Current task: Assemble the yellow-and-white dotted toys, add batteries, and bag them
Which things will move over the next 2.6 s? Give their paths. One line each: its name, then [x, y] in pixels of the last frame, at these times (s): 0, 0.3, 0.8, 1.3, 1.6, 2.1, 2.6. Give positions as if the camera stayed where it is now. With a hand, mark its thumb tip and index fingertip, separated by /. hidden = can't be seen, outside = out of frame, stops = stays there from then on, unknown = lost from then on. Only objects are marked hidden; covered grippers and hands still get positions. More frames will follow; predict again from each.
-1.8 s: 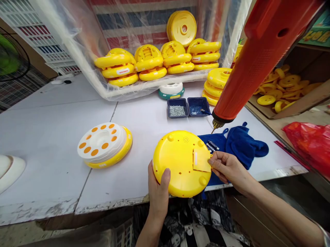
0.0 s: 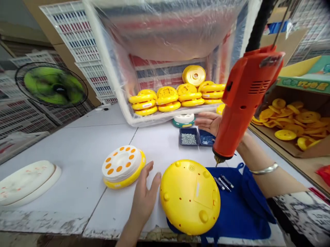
red electric screwdriver: [244, 103] [255, 99] [267, 110] [273, 105] [286, 113] [283, 112] [293, 121]
left hand: [160, 173]/[156, 164] [182, 141]/[185, 142] [193, 140]/[191, 138] [194, 134]/[191, 134] [199, 138]/[199, 143] [229, 202]/[223, 203] [232, 202]/[226, 202]

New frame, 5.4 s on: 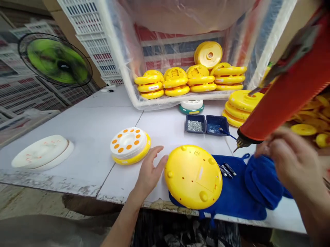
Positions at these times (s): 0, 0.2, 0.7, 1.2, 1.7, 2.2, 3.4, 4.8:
yellow-and-white dotted toy: [193, 176] [194, 176] [181, 174] [173, 185] [165, 186] [158, 178] [164, 172] [155, 163]
left hand: [167, 156]/[165, 148] [172, 166]/[175, 162] [176, 192]/[193, 185] [141, 163]/[156, 158] [145, 160]/[157, 159] [149, 168]/[148, 154] unknown
right hand: [264, 137]/[260, 131] [221, 180]/[215, 173] [212, 157]/[195, 153] [189, 159]/[180, 159] [188, 198]/[173, 164] [182, 180]/[179, 153] [189, 187]/[184, 158] [178, 164]/[172, 144]

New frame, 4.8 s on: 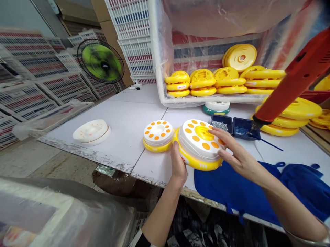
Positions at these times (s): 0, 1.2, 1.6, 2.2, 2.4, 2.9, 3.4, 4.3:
yellow-and-white dotted toy: [199, 144] [197, 139] [196, 138] [193, 138] [199, 143] [194, 139] [202, 144] [201, 147]
left hand: [176, 140]/[180, 133] [176, 138]/[175, 132] [170, 135]/[176, 133] [172, 137]/[174, 133] [174, 136]/[180, 135] [173, 138]/[175, 135] [179, 139]/[184, 140] [181, 144]/[178, 139]
right hand: [217, 150]/[209, 133] [214, 140]/[208, 124] [226, 131]/[215, 120] [216, 136]/[207, 126] [220, 131]/[208, 120] [224, 135]/[213, 125] [220, 133]/[210, 126] [221, 139]/[213, 130]

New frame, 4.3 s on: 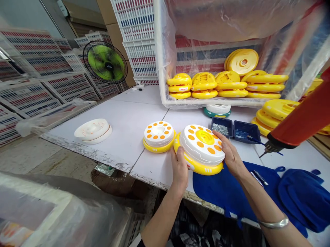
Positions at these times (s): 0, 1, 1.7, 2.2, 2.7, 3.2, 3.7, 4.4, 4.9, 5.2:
yellow-and-white dotted toy: [201, 149] [204, 145] [213, 153] [206, 153] [209, 152] [206, 160] [231, 159] [214, 157] [214, 154] [215, 154]
left hand: [180, 146]/[178, 140] [182, 149]/[177, 138] [199, 175]/[180, 141] [195, 173]/[180, 144] [195, 163]/[178, 141] [174, 152]/[183, 149] [213, 178]/[208, 131] [195, 152]/[197, 149] [194, 149]/[196, 151] unknown
right hand: [221, 141]/[213, 132] [225, 142]/[221, 133] unknown

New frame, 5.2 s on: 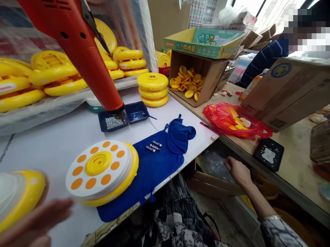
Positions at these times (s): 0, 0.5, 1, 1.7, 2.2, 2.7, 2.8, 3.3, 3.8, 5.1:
yellow-and-white dotted toy: [102, 172] [102, 172] [102, 172] [102, 172] [102, 172] [102, 172] [102, 172] [102, 172] [102, 172] outside
clear plastic bag: [214, 165] [217, 165] [210, 182] [216, 202] [238, 186] [220, 205] [219, 202] [239, 218] [205, 206] hidden
right hand: [223, 163]/[226, 165] [216, 170]/[218, 175] [227, 193]/[228, 172] [234, 177]/[234, 186] [239, 176]/[240, 189] [244, 188]/[248, 200] [240, 193]/[246, 205] [243, 205]/[245, 216] [173, 165]/[169, 155] [301, 230]/[261, 196]

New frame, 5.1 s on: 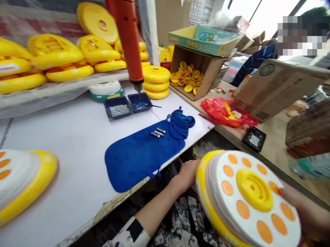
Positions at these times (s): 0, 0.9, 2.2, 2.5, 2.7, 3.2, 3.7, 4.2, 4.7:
yellow-and-white dotted toy: [247, 200] [233, 195] [123, 162] [108, 164] [108, 164] [106, 170] outside outside outside
clear plastic bag: hidden [211, 166] [121, 164] [115, 166] [108, 172] [115, 174] outside outside outside
left hand: [208, 164]/[206, 166] [213, 177]/[220, 169] [142, 198]/[148, 201] [137, 194]/[144, 194] [129, 198]/[128, 197] [91, 210]/[111, 207] unknown
right hand: [274, 179]/[248, 167] [253, 189]/[243, 173] [145, 152]/[145, 138] [134, 161]/[136, 149] [154, 161]/[156, 150] [140, 144]/[144, 152] [150, 199]/[154, 203] outside outside

